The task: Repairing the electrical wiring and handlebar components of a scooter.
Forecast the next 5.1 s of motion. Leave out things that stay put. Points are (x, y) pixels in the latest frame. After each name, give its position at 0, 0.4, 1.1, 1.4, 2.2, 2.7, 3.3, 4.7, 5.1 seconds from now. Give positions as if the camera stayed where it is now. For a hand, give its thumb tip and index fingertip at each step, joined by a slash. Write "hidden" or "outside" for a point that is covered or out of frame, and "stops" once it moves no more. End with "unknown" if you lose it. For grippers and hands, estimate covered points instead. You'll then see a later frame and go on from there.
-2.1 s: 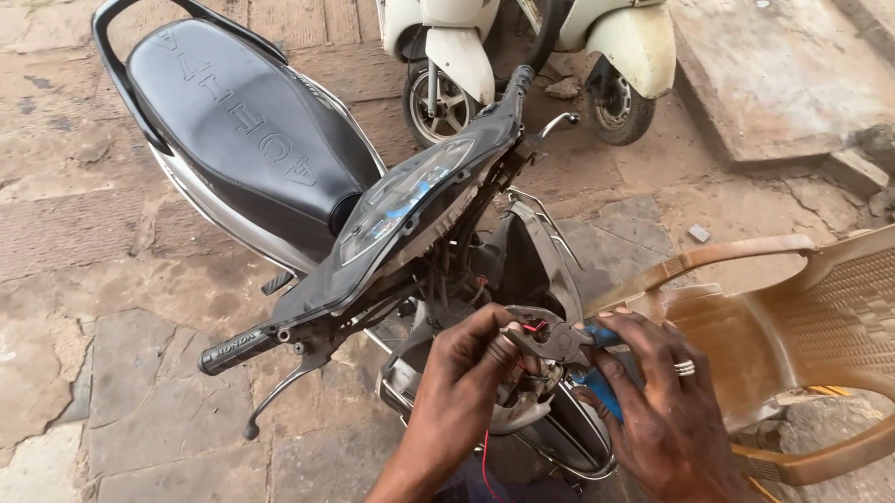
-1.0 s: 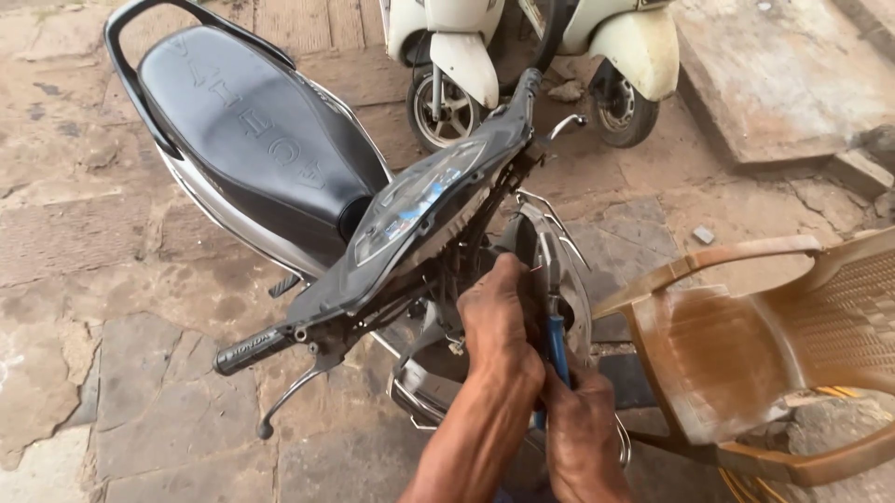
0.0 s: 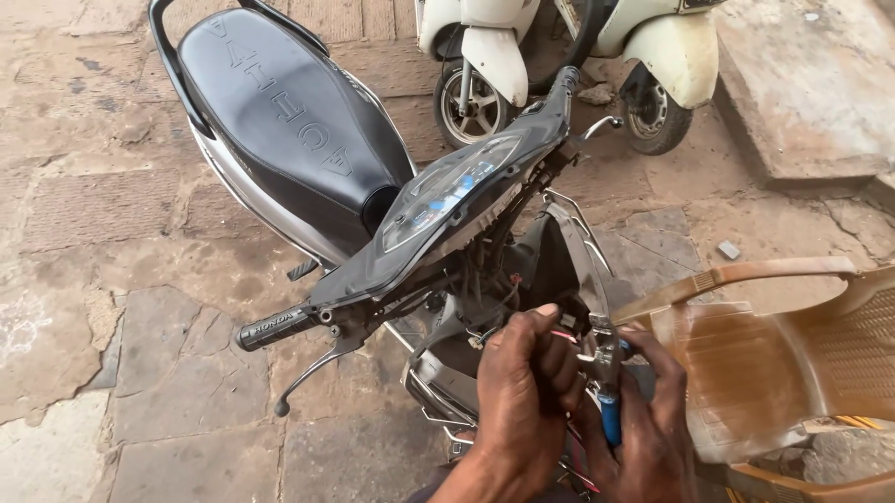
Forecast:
blue-handled pliers: (607, 380) (601, 387) (545, 313) (620, 343) (627, 352) (687, 382) (562, 363) (519, 296) (508, 306)
left hand: (541, 309)/(534, 351) (545, 323)/(568, 364) (525, 253)/(530, 277) (516, 290)/(519, 320) (429, 317)/(435, 301) (470, 287)/(470, 279) (500, 280)/(485, 285) (486, 247)/(478, 242) (500, 275)/(469, 244)
right hand: (582, 400)/(599, 357) (591, 409)/(609, 375) (531, 396)/(523, 348) (575, 391)/(606, 357) (601, 333)/(594, 344) (657, 341)/(648, 358) (541, 323)/(523, 311) (505, 241)/(501, 250) (491, 256)/(482, 254)

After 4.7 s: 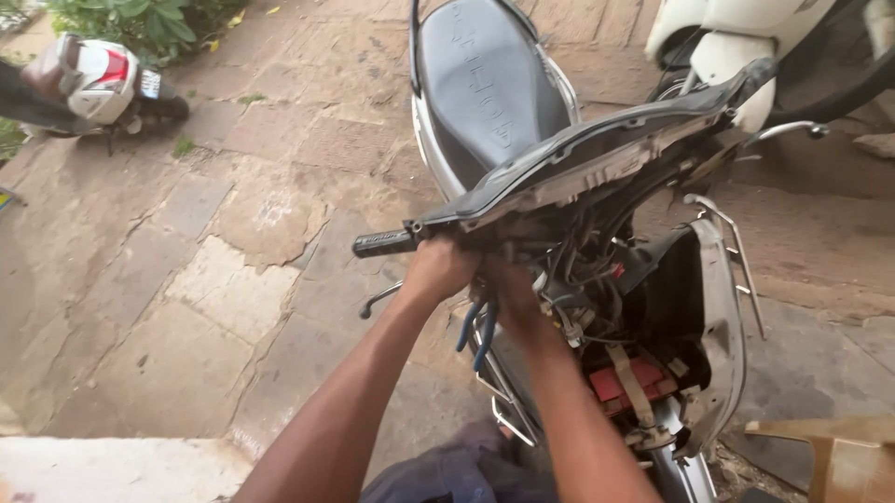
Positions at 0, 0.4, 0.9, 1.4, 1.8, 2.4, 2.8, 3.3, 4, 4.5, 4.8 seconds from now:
blue-handled pliers: (481, 307) (468, 314) (468, 318) (444, 338) (457, 363) (460, 364) (462, 362) (483, 400) (512, 454) (432, 468) (432, 393)
red and black wire lead: hidden hidden (442, 403) hidden hidden hidden hidden hidden hidden (367, 414) (358, 392)
left hand: (472, 249)/(469, 244) (457, 268)/(441, 228) (439, 299)/(449, 290) (423, 291)/(419, 263) (430, 310)/(411, 279) (424, 299)/(425, 284) (425, 305)/(424, 276) (416, 309)/(418, 302) (406, 297)/(404, 297) (395, 305)/(397, 312) (394, 299)/(393, 307)
right hand: (488, 246)/(481, 253) (469, 256)/(463, 252) (463, 267)/(472, 276) (439, 266)/(438, 266) (444, 275)/(458, 280) (440, 284)/(446, 273) (437, 287)/(443, 292) (434, 305)/(436, 306) (476, 420)/(493, 400) outside/(447, 465) (396, 432)/(415, 419)

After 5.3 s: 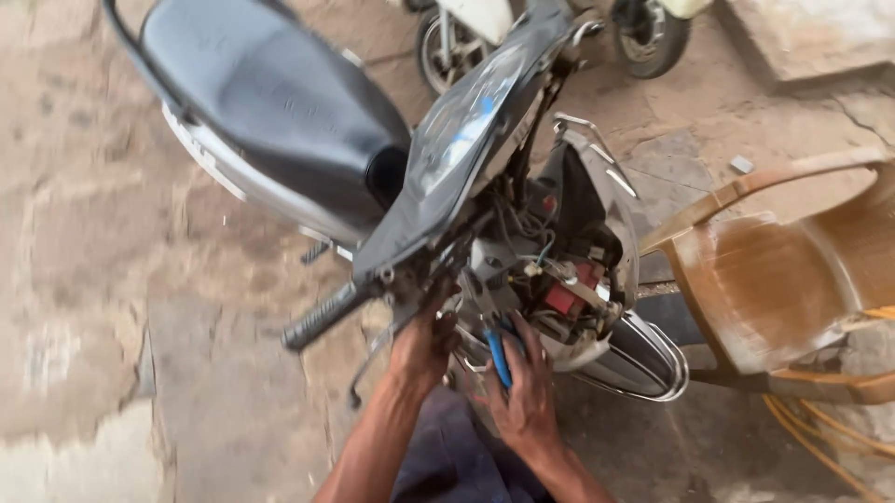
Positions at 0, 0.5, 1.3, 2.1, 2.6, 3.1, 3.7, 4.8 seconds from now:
blue-handled pliers: (489, 335) (463, 310) (432, 309) (424, 312) (428, 314) (432, 318) (460, 336) (586, 419)
yellow wire with red connector: hidden hidden hidden hidden hidden hidden (463, 291) (490, 328)
left hand: (445, 287)/(448, 278) (438, 273)/(443, 278) (413, 269)/(420, 271) (415, 268)/(429, 280) (385, 281)/(415, 300) (395, 276)/(434, 290) (437, 285)/(439, 303) (517, 359)/(514, 383)
right hand: (493, 362)/(501, 328) (454, 347)/(472, 310) (417, 354)/(435, 323) (409, 362)/(404, 350) (414, 361)/(405, 361) (418, 364)/(409, 366) (417, 371)/(419, 360) (548, 423)/(551, 413)

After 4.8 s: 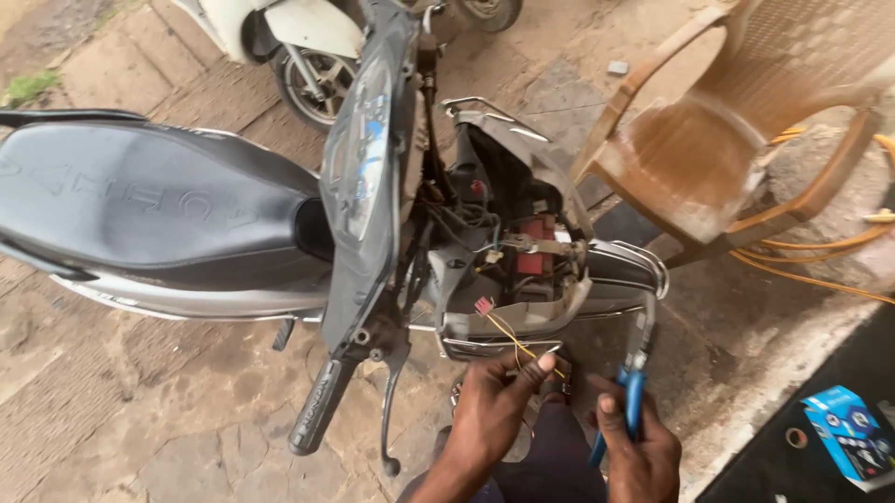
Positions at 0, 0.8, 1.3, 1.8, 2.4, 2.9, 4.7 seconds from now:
blue-handled pliers: (632, 377) (714, 390) (775, 414) (760, 411) (777, 337) (832, 306) hidden
red and black wire lead: hidden (535, 336) hidden hidden hidden hidden (855, 288)
yellow wire with red connector: (515, 340) (648, 367) (755, 388) (751, 379) (764, 341) (776, 307) hidden
left hand: (553, 358)/(559, 379) (693, 450)/(698, 430) (744, 395)/(737, 413) (753, 382)/(762, 405) (685, 256)/(704, 296) (741, 287)/(750, 350) (742, 234)/(762, 288)
right hand: (602, 398)/(599, 386) (714, 444)/(708, 414) (764, 445)/(764, 396) (755, 424)/(770, 397) (729, 353)/(697, 351) (774, 345)/(757, 324) unknown

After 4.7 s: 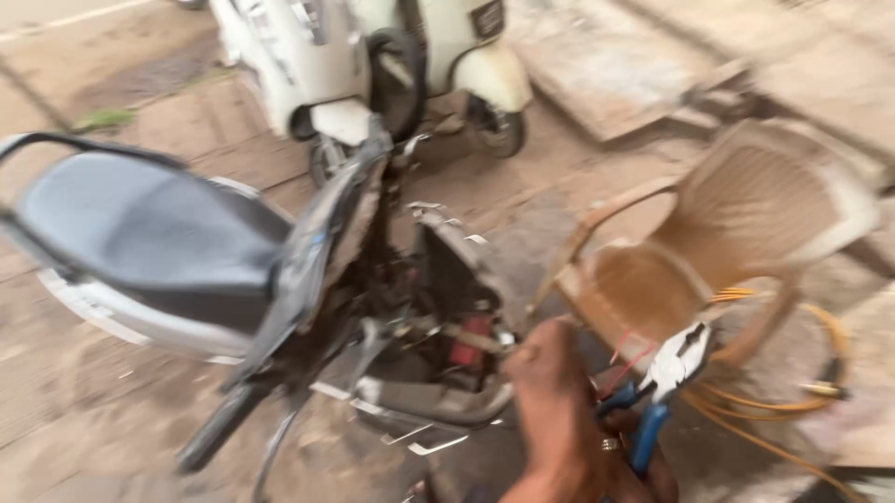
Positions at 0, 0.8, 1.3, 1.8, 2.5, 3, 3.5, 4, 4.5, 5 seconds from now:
blue-handled pliers: hidden (673, 391) (637, 474) (630, 486) (592, 431) (638, 414) (562, 469) outside hidden hidden
red and black wire lead: (622, 370) (577, 442) (546, 491) outside (538, 492) (528, 473) (517, 471) (510, 470) outside outside
yellow wire with red connector: hidden (593, 401) (533, 398) (558, 429) (524, 404) (503, 388) (511, 407) (522, 419) outside outside
left hand: (552, 316)/(561, 362) (564, 408)/(571, 410) (555, 415)/(550, 428) (567, 448)/(575, 462) (514, 351)/(538, 359) (471, 370)/(493, 422) (490, 408)/(526, 428) (513, 425)/(527, 437) outside outside

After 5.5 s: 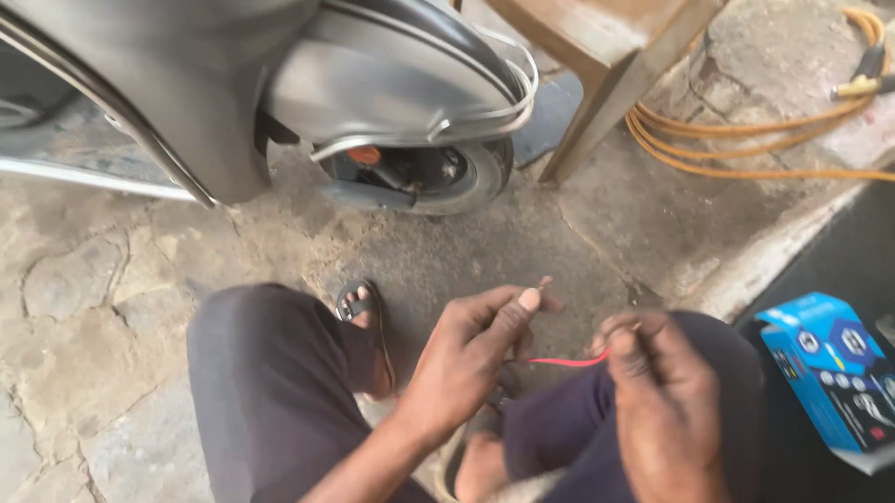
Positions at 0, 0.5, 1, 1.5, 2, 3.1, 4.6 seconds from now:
red and black wire lead: (562, 362) (518, 280) (509, 277) (529, 239) (535, 238) (526, 260) (532, 255)
yellow wire with red connector: (540, 286) (507, 245) (475, 222) (485, 223) (495, 231) (513, 256) (516, 252)
left hand: (534, 298)/(557, 317) (500, 249)/(504, 276) (510, 237)/(512, 239) (514, 225)/(515, 237) (520, 238)/(527, 239) (501, 272)/(506, 259) (516, 263)/(509, 257)
right hand: (621, 340)/(607, 329) (521, 257)/(510, 257) (549, 231)/(540, 231) (529, 257)/(539, 242) (534, 255)/(535, 247) (543, 275)/(539, 269) (543, 269)/(541, 273)

